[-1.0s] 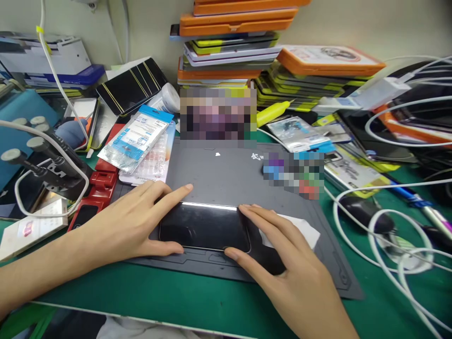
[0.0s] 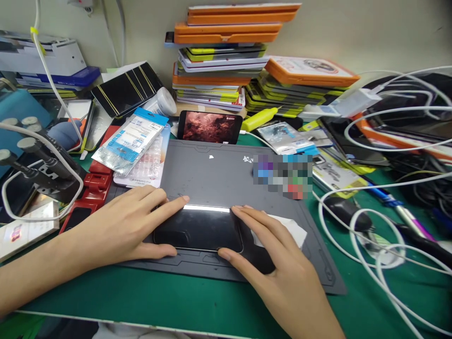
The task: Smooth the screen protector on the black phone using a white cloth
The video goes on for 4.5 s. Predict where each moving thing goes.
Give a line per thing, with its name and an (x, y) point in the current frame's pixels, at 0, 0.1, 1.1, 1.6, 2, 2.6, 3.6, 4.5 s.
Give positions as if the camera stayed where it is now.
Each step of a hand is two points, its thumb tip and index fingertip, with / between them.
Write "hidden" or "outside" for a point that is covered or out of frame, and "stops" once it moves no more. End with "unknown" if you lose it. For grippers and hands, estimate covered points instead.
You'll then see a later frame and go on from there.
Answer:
white cloth: (290, 231) (290, 231) (290, 231) (290, 231) (290, 231) (263, 234) (242, 241) (243, 240)
left hand: (173, 247)/(186, 200) (173, 248)/(185, 201) (174, 248)/(182, 200) (173, 247)/(177, 206) (174, 246)/(178, 204) (178, 252)/(178, 201) (162, 211)/(176, 197) (141, 203)/(142, 216)
right hand: (225, 244)/(232, 211) (225, 244)/(232, 211) (225, 244)/(232, 210) (226, 242)/(232, 210) (228, 247)/(239, 208) (267, 229)/(267, 225) (248, 244)/(241, 244) (250, 243)/(238, 238)

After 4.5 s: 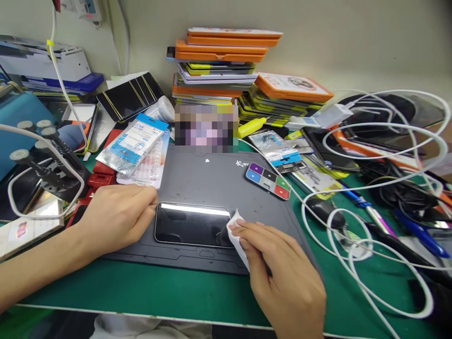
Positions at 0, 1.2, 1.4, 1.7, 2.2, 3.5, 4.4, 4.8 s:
white cloth: (237, 235) (214, 237) (216, 238) (219, 244) (205, 244) (210, 226) (210, 219) (168, 209)
right hand: (243, 238)/(232, 233) (217, 250)/(210, 237) (220, 251)/(214, 235) (220, 264)/(218, 243) (200, 263)/(202, 241) (199, 244)/(206, 222) (192, 231)/(205, 212) (146, 233)/(160, 204)

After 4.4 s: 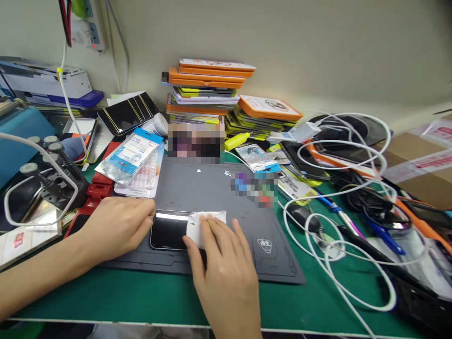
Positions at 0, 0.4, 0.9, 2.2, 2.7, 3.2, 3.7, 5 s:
white cloth: (202, 226) (164, 217) (207, 246) (198, 222) (207, 247) (204, 249) (191, 224) (201, 243)
right hand: (186, 238)/(198, 220) (143, 241)/(157, 212) (197, 267)/(203, 241) (187, 237)/(192, 215) (196, 269)/(203, 243) (198, 269)/(199, 245) (179, 244)/(185, 219) (181, 273)/(196, 237)

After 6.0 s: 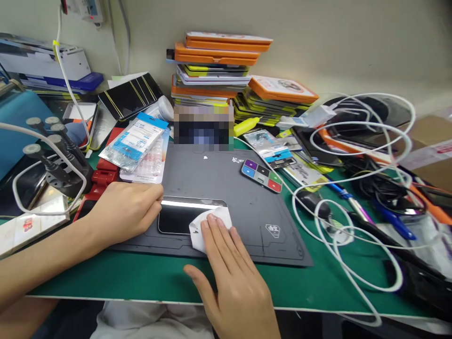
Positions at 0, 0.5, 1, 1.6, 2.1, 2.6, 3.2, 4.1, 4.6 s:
white cloth: (207, 227) (194, 224) (179, 219) (165, 213) (213, 221) (203, 217) (224, 211) (244, 229) (243, 230)
clear glass screen protector: (189, 215) (189, 215) (189, 215) (189, 215) (189, 215) (189, 215) (192, 217) (198, 217) (198, 216)
left hand: (153, 197)/(149, 207) (153, 196)/(151, 207) (150, 195)/(150, 206) (151, 195)/(149, 205) (151, 196)/(149, 206) (152, 196)/(150, 206) (176, 229)/(179, 206) (176, 235)/(180, 207) (174, 226)/(181, 207)
right hand: (187, 260)/(202, 223) (169, 260)/(188, 220) (151, 257)/(173, 217) (134, 261)/(156, 214) (200, 256)/(210, 220) (183, 249)/(194, 213) (229, 229)/(220, 215) (257, 225)/(248, 217) (254, 225)/(244, 218)

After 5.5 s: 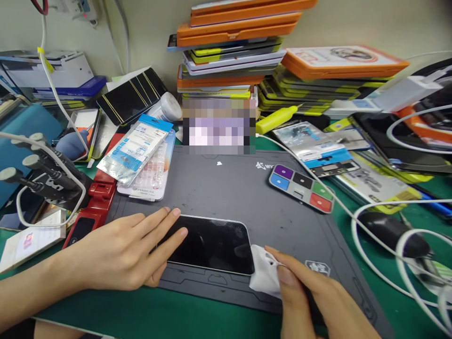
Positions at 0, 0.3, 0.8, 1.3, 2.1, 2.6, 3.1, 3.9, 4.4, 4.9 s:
white cloth: hidden hidden hidden (264, 271) (229, 253) (226, 241) (215, 231) (207, 272) (189, 266) (161, 249)
clear glass screen protector: (207, 244) (207, 244) (207, 244) (209, 244) (207, 217) (179, 189) (141, 153) (130, 160) stops
left hand: (163, 253)/(183, 231) (165, 256)/(184, 231) (166, 259)/(184, 231) (161, 252)/(183, 231) (166, 205)/(181, 207) (148, 173)/(165, 182) (123, 155)/(147, 158) (117, 149)/(138, 155) (116, 153)/(136, 161) (117, 157)/(133, 164)

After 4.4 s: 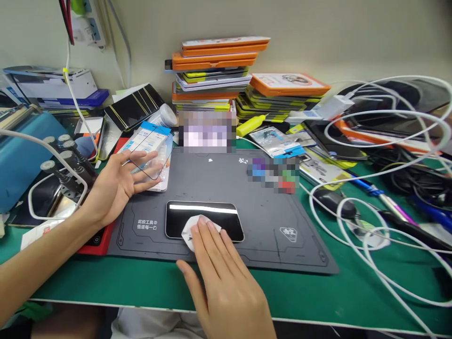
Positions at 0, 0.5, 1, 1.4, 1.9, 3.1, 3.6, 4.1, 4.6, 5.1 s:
white cloth: (196, 232) (173, 222) (169, 227) (180, 232) (190, 233) (219, 211) (257, 243) (294, 224) stops
clear glass screen protector: (147, 156) (149, 153) (151, 153) (155, 150) (159, 145) (180, 156) (212, 205) (205, 219) stops
left hand: (132, 148)/(148, 156) (134, 151)/(146, 158) (139, 153)/(141, 157) (145, 156)/(148, 148) (153, 168)/(157, 146) (167, 198)/(175, 163) (169, 232)/(201, 209) (170, 233)/(203, 218) stops
right hand: (180, 254)/(191, 224) (153, 255)/(168, 218) (155, 257)/(166, 223) (165, 266)/(176, 231) (172, 268)/(185, 232) (204, 238)/(215, 207) (276, 254)/(260, 236) (230, 236)/(243, 200) (231, 238)/(235, 208) (231, 235)/(237, 206)

